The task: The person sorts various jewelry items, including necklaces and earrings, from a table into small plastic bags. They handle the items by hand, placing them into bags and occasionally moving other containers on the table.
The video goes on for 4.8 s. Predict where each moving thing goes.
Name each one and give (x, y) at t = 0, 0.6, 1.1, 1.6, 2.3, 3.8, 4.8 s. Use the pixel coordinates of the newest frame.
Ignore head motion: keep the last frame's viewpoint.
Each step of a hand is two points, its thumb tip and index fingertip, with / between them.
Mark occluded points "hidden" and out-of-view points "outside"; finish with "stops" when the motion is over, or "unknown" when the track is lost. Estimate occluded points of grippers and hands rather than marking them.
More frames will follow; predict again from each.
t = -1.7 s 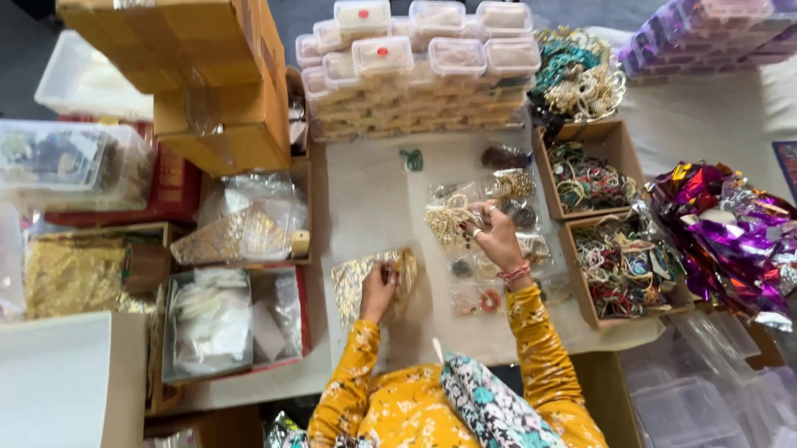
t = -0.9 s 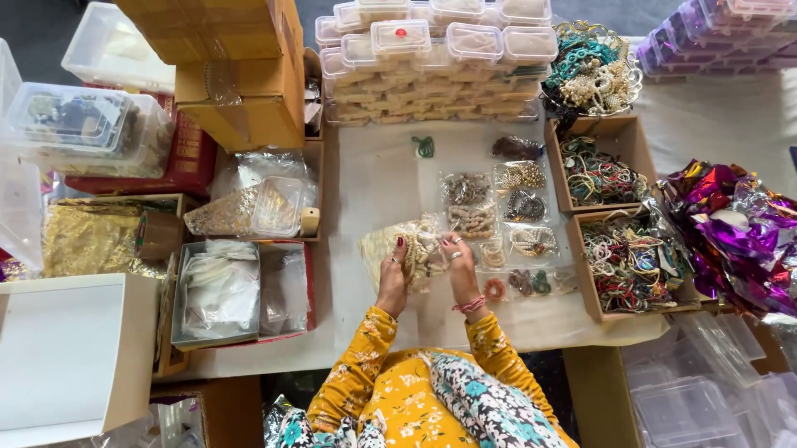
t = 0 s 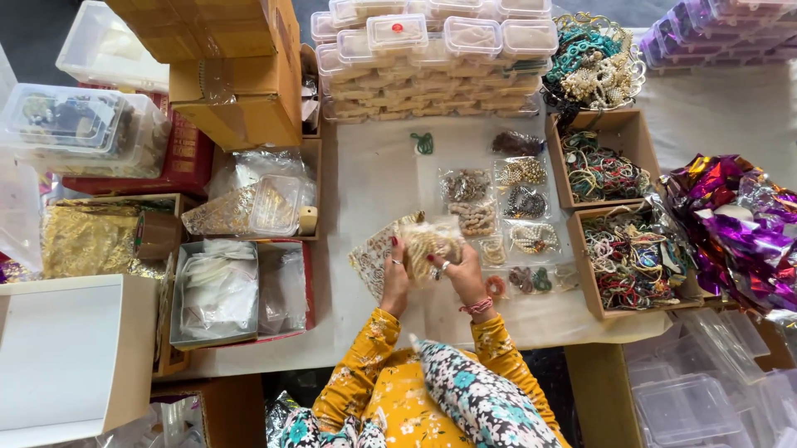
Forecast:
gold patterned drawstring pouch: (384, 255) (375, 270) (370, 255) (365, 250) (373, 249) (424, 222) (397, 247)
clear packet of pearl beads: (430, 245) (455, 244) (428, 256) (419, 271) (433, 281) (435, 241) (389, 246)
left hand: (398, 242)/(416, 240) (411, 258)/(413, 247) (409, 259)/(402, 238) (403, 264)/(417, 243) (433, 263)/(437, 254) (446, 269)/(455, 257) (391, 251)/(397, 241)
right hand: (428, 257)/(434, 241) (449, 248)/(474, 220) (429, 267)/(431, 234) (424, 284)/(418, 263) (436, 282)/(425, 269) (454, 252)/(440, 244) (429, 273)/(425, 256)

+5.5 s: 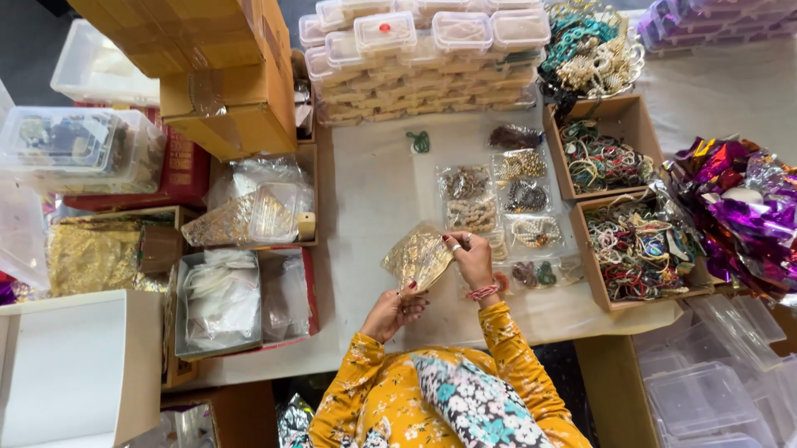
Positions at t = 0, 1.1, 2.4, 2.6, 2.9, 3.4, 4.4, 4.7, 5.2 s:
gold patterned drawstring pouch: (418, 258) (412, 254) (396, 279) (399, 282) (400, 285) (406, 275) (394, 247) (379, 197) (366, 170)
left hand: (411, 287)/(422, 292) (364, 291)/(368, 295) (347, 282)/(351, 289) (364, 281)/(371, 289) (414, 302)/(395, 267) (393, 283)/(389, 273) (380, 250)/(373, 244) (369, 197)/(335, 181) (395, 209)/(385, 185)
right hand: (447, 237)/(445, 235) (474, 238)/(474, 232) (427, 275)/(427, 263) (396, 309)/(391, 271) (411, 286)/(401, 276) (419, 269)/(421, 254) (433, 280)/(448, 246) (438, 280)/(454, 244) (421, 278)/(428, 238)

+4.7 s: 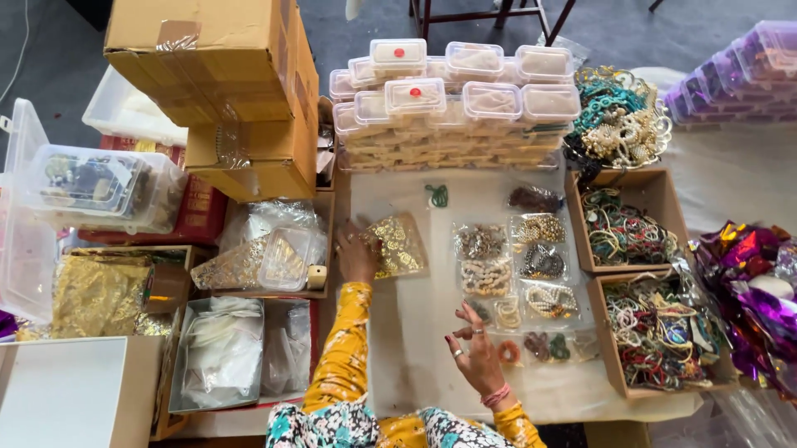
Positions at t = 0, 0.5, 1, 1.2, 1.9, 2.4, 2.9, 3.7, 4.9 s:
gold patterned drawstring pouch: (394, 246) (383, 222) (382, 202) stops
gold patterned drawstring pouch: (239, 264) (239, 264) (239, 264) (239, 264) (239, 264) (222, 234) (423, 303) (404, 297) (423, 299)
left hand: (383, 242)/(349, 223) (408, 256)/(400, 232) (404, 240)/(387, 215) (412, 254)/(387, 225) (239, 267)/(216, 249) (252, 238)/(238, 239) (430, 362)/(437, 341) (425, 310)/(424, 309) (435, 329)/(437, 312)
right hand: (448, 340)/(467, 304) (430, 336)/(440, 296) (433, 340)/(432, 318) (432, 338)/(429, 342) (435, 332)/(429, 338) (436, 333)/(427, 335) (448, 316)/(442, 304) (437, 321)/(434, 318) (444, 323)/(447, 304)

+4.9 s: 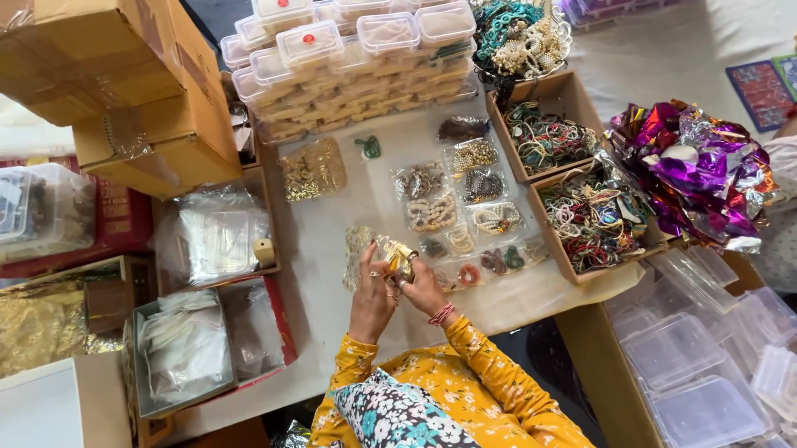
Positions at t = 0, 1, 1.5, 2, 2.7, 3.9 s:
gold patterned drawstring pouch: (374, 258) (350, 258) (350, 267) (344, 267) (332, 277) (346, 231)
clear packet of dark brown beads: (463, 127) (463, 127) (460, 135) (446, 155) (399, 287) (390, 243)
left hand: (390, 282)/(386, 265) (375, 282)/(383, 267) (376, 279)/(381, 263) (371, 271)/(370, 256) (376, 285)/(377, 255) (400, 266)/(411, 235)
right hand: (401, 276)/(400, 258) (445, 177)/(446, 161) (467, 138)/(463, 117) (448, 166)/(452, 150) (406, 301)/(402, 282) (411, 258)/(397, 240)

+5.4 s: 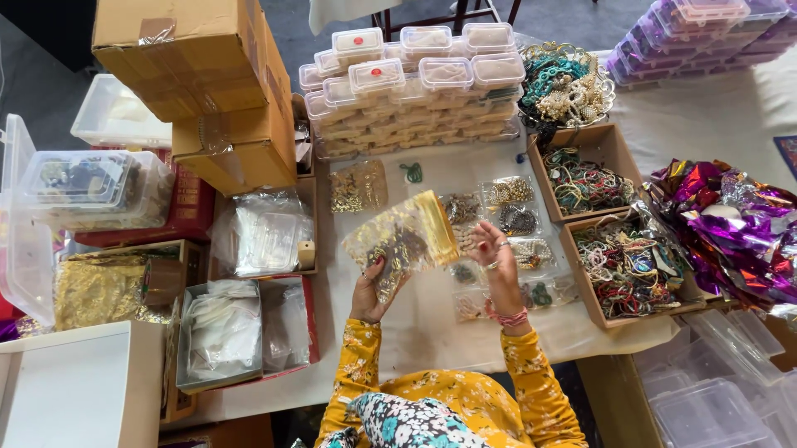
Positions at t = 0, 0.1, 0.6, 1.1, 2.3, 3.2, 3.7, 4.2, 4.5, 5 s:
gold patterned drawstring pouch: (401, 240) (399, 240) (406, 241) (406, 265) (413, 268) (436, 300) (398, 288) (407, 290) (411, 270) (369, 245)
left hand: (380, 263)/(389, 251) (380, 262)/(390, 248) (378, 257)/(386, 244) (390, 258)/(400, 256) (326, 256)/(344, 272) (435, 279)/(428, 282) (376, 249)/(381, 259) (375, 249)/(386, 248) (407, 268)/(410, 261) (365, 244)/(366, 241)
right hand: (483, 248)/(480, 225) (467, 252)/(465, 235) (451, 248)/(445, 239) (443, 256)/(437, 247) (494, 239)/(491, 238) (449, 263)/(445, 260) (429, 292)/(405, 285) (422, 300)/(412, 285) (423, 281)/(414, 271) (421, 288)/(413, 293)

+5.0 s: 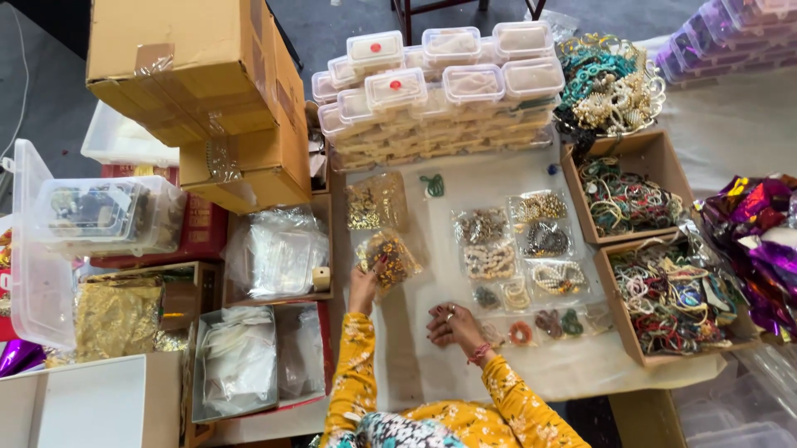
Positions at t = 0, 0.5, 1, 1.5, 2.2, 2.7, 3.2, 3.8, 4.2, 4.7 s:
gold patterned drawstring pouch: (387, 258) (394, 205) (374, 225) (365, 230) (364, 215) stops
left hand: (384, 261)/(385, 257) (392, 199)/(390, 199) (370, 220)/(372, 223) (361, 230)/(332, 226) (389, 240)/(366, 220) (411, 277)/(372, 253) (354, 311)/(310, 294) (179, 320)/(159, 318) (162, 305)/(156, 299) (116, 313)/(103, 312)

